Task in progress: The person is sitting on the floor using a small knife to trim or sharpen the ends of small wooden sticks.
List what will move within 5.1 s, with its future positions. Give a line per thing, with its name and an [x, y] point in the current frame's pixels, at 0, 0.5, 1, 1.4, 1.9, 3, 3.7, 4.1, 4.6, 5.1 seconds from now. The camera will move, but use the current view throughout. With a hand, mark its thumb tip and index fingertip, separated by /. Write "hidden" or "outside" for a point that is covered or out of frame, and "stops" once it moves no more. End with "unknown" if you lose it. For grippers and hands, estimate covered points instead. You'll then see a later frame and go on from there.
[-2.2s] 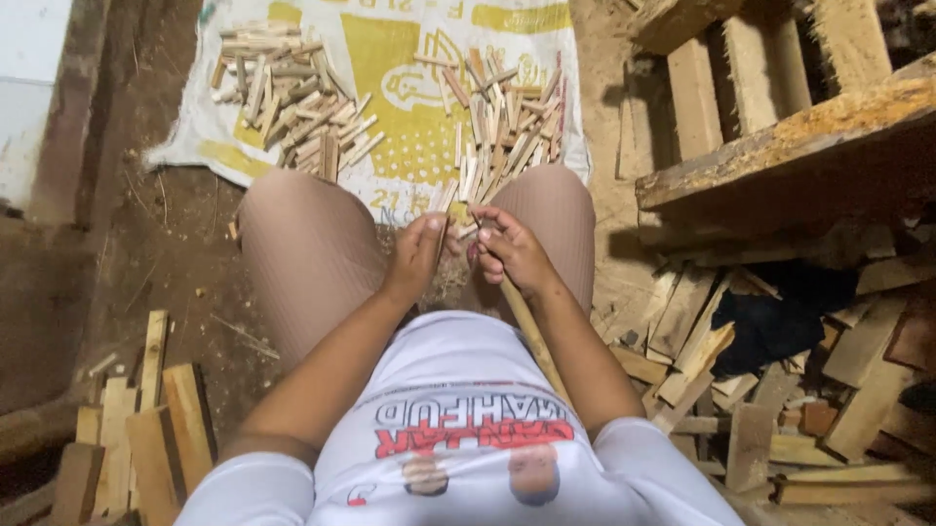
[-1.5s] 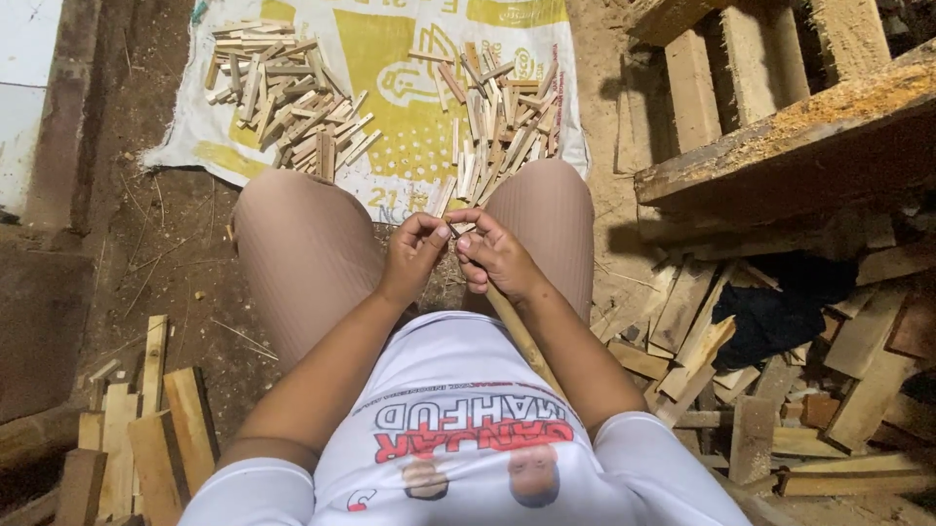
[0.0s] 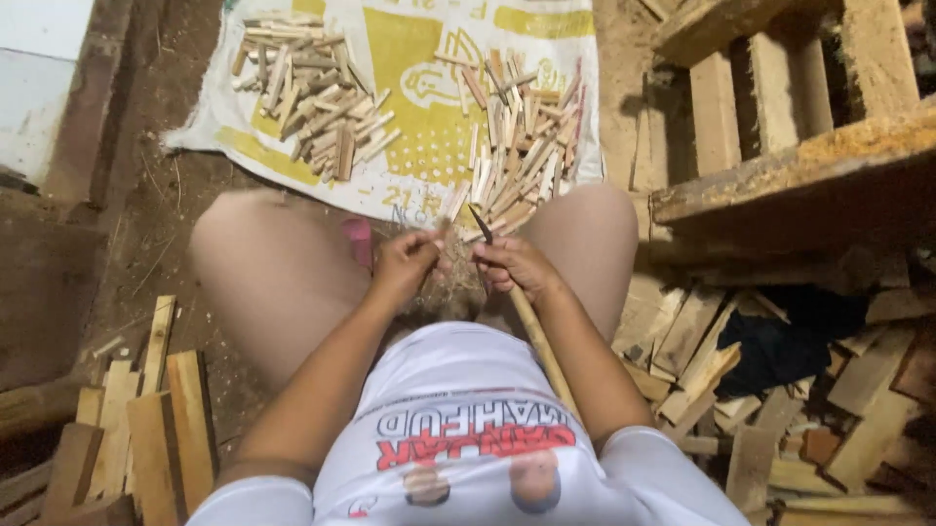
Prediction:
knife with long wooden handle: [522, 305] [443, 225] [397, 212] [451, 131] [439, 139] [540, 351] [524, 353] [523, 355] [523, 351] [518, 358]
small wooden stick: [430, 238] [397, 182] [375, 181] [360, 180] [360, 180] [360, 180] hidden hidden hidden hidden
small wooden stick: hidden hidden hidden hidden hidden [433, 214] [463, 263] stops
left hand: [442, 245]/[439, 241] [377, 184]/[371, 186] [345, 178]/[351, 182] [336, 180]/[344, 184] [339, 181]/[345, 187] [440, 216]/[432, 193] [468, 269]/[462, 258] [468, 268]/[463, 252] [470, 264]/[462, 248] [469, 271]/[465, 256]
right hand: [474, 244]/[481, 256] [404, 156]/[414, 161] [380, 154]/[382, 165] [442, 143]/[452, 143] [445, 151]/[453, 142] [501, 233]/[465, 216] [488, 277]/[481, 249] [485, 278]/[478, 253] [488, 272]/[486, 244] [480, 276]/[477, 248]

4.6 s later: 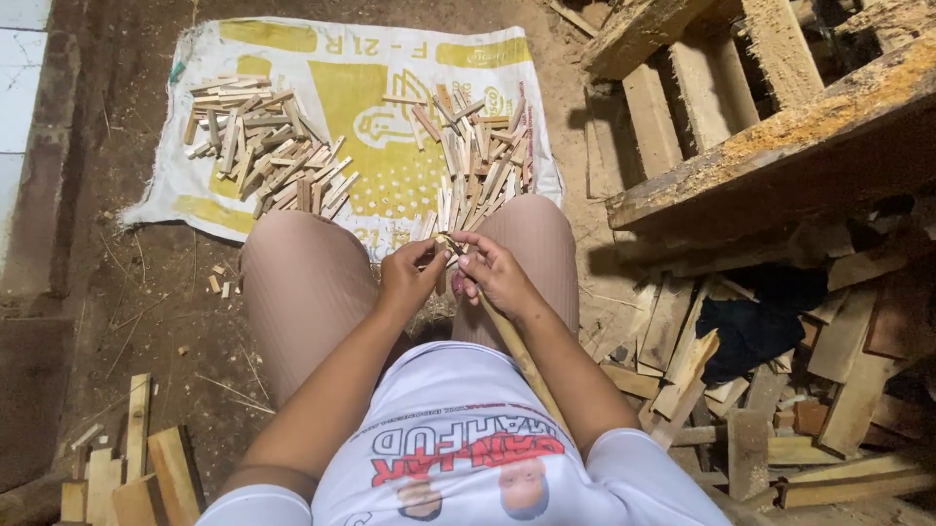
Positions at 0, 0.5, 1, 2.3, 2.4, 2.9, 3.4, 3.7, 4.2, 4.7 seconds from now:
small wooden stick: [440, 248] [442, 250] [444, 252] [443, 248] [444, 248] [441, 252] [442, 254] [444, 254] [435, 244] [287, 256]
left hand: [445, 255]/[436, 242] [445, 262]/[440, 249] [447, 259]/[443, 248] [443, 245]/[441, 244] [444, 245]/[442, 243] [448, 247]/[440, 245] [456, 255]/[448, 250] [458, 256]/[448, 249] [434, 241]/[430, 237] [232, 227]/[228, 225]
right hand: [463, 260]/[457, 235] [455, 264]/[449, 240] [459, 260]/[450, 238] [466, 251]/[459, 234] [465, 251]/[458, 234] [459, 256]/[454, 239] [468, 251]/[461, 236] [464, 255]/[458, 239] [468, 248]/[461, 231] [476, 245]/[464, 230]

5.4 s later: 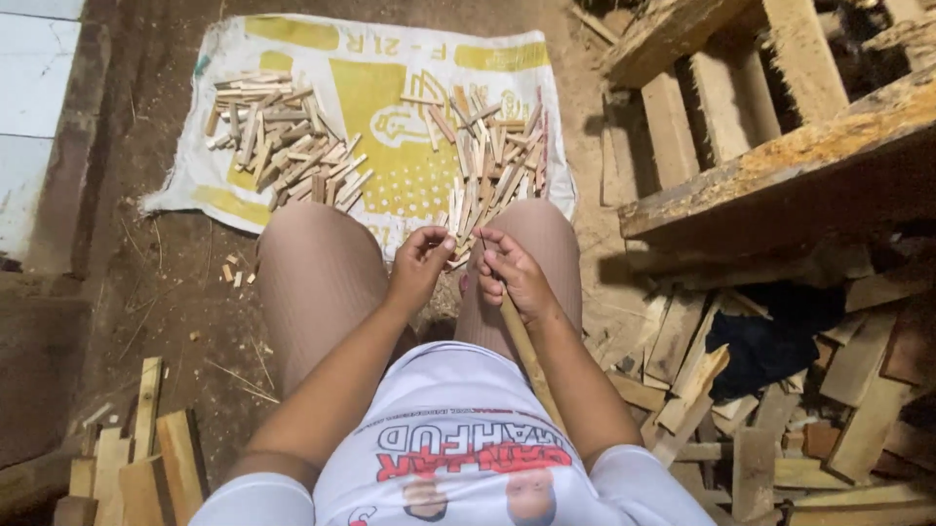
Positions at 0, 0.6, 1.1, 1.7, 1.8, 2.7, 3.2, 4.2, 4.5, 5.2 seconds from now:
left hand: [450, 242]/[444, 233] [458, 247]/[454, 246] [456, 245]/[451, 246] [456, 246]/[451, 247] [454, 244]/[450, 246] [453, 241]/[455, 245] [450, 241]/[452, 245] [454, 247]/[462, 257] [451, 247]/[459, 261] [449, 244]/[449, 226]
right hand: [488, 252]/[479, 232] [473, 258]/[467, 237] [471, 257]/[465, 236] [467, 256]/[461, 232] [468, 255]/[462, 234] [468, 254]/[462, 229] [467, 255]/[461, 230] [469, 262]/[463, 235] [468, 263]/[460, 238] [485, 254]/[486, 238]

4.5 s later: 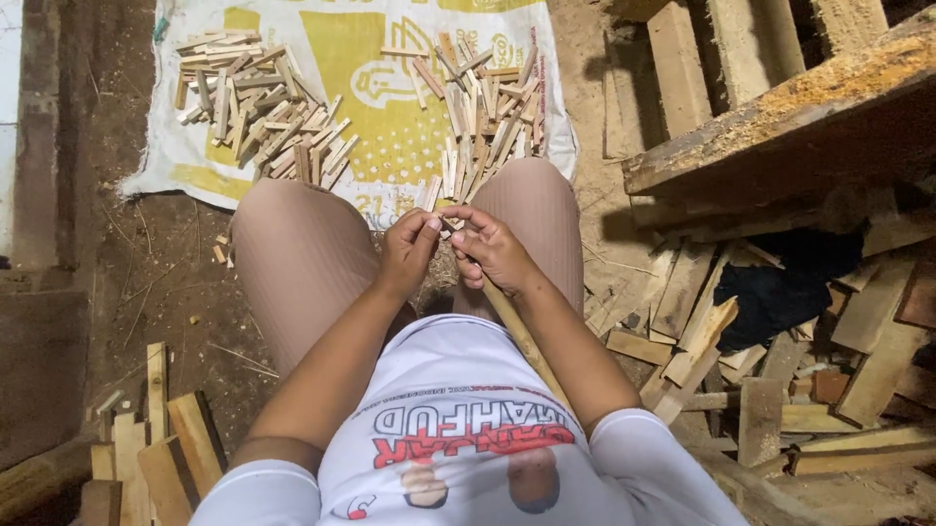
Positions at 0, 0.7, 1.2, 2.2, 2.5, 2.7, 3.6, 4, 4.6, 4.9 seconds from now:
knife with long wooden handle: [502, 305] [518, 295] [524, 294] [505, 305] [507, 304] [509, 304] [501, 306] [502, 303] [507, 295] [502, 304]
small wooden stick: [439, 225] [446, 221] [461, 234] [444, 218] [446, 217] [445, 216] [442, 220] [438, 221] [430, 217] [438, 218]
left hand: [435, 220]/[446, 233] [432, 217]/[431, 197] [460, 258]/[459, 226] [443, 232]/[449, 211] [448, 231]/[449, 208] [449, 231]/[448, 209] [442, 217]/[439, 215] [436, 216]/[435, 218] [421, 210]/[438, 209] [433, 216]/[435, 213]
right hand: [455, 235]/[446, 209] [473, 224]/[474, 206] [477, 221]/[483, 188] [457, 234]/[454, 206] [459, 231]/[454, 205] [460, 228]/[454, 204] [456, 231]/[447, 204] [455, 232]/[445, 207] [471, 221]/[462, 199] [456, 231]/[448, 202]

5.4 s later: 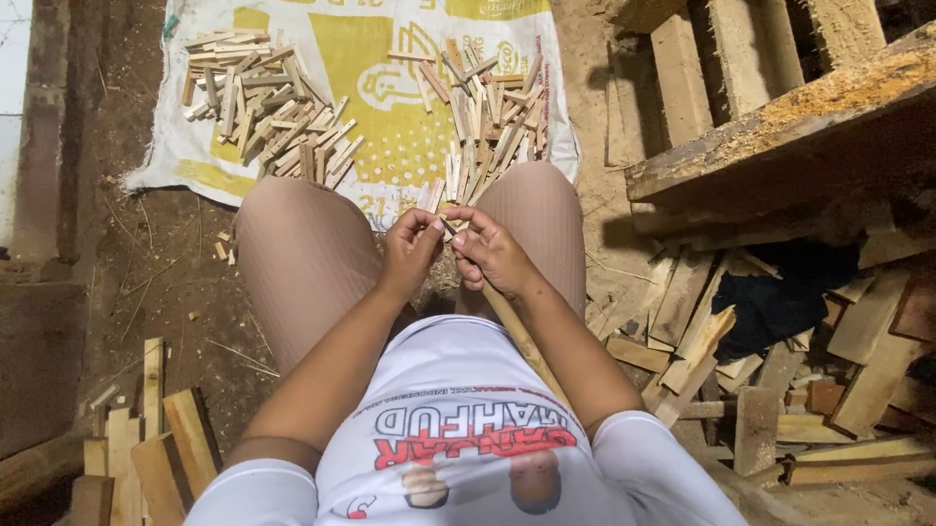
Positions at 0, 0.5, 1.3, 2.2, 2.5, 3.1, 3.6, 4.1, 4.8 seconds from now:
knife with long wooden handle: [502, 308] [512, 303] [513, 301] [473, 250] [415, 214] [367, 199] [396, 117] [443, 136] [362, 94]
small wooden stick: [440, 225] [437, 228] [456, 235] [392, 198] [347, 155] [322, 137] [315, 144] [315, 144] hidden
left hand: [437, 225]/[438, 226] [426, 212]/[446, 219] [453, 234]/[460, 244] [404, 212]/[401, 207] [345, 185]/[341, 189] [313, 178]/[323, 190] [325, 170]/[331, 180] [337, 192]/[343, 200] [338, 93]/[335, 95]
right hand: [457, 239]/[450, 212] [473, 227]/[463, 202] [478, 226]/[468, 204] [407, 190]/[414, 192] [376, 152]/[382, 157] [347, 148]/[356, 153] [392, 132]/[396, 135] [449, 148]/[453, 144] [345, 130]/[354, 121]

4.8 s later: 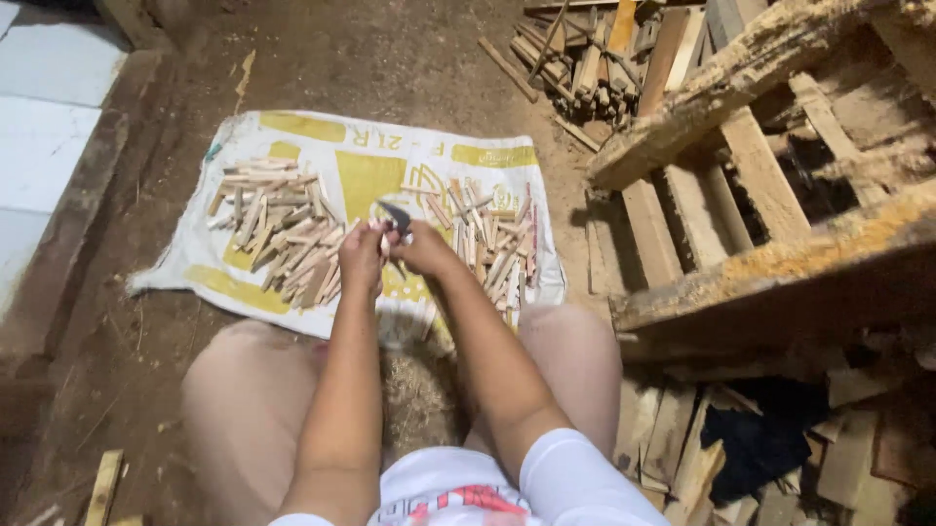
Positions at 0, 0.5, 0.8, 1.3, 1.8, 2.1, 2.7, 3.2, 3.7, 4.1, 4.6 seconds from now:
knife with long wooden handle: [401, 228] [557, 516] [534, 482] [524, 478] [533, 459] [532, 463] [524, 476] [523, 467] [526, 478] [538, 449] [534, 456]
small wooden stick: [386, 241] [434, 390] [449, 375] [456, 379] [462, 376] [455, 373] [456, 373] [453, 377] [458, 373] [481, 375] [454, 364]
left hand: [378, 225]/[375, 225] [429, 382]/[419, 356] [453, 388]/[444, 369] [457, 392]/[453, 375] [465, 387]/[461, 372] [454, 372]/[457, 366] [455, 374]/[451, 377] [454, 369]/[452, 374] [458, 373]/[453, 377] [466, 385]/[463, 385] [453, 364]/[463, 364]
right hand: [382, 258]/[390, 249] [515, 407]/[487, 383] [487, 402]/[480, 367] [474, 398]/[468, 369] [494, 381]/[482, 358] [498, 386]/[491, 357] [480, 398]/[471, 369] [482, 393]/[471, 367] [480, 399]/[470, 367] [506, 366]/[496, 343] [502, 376]/[490, 353]

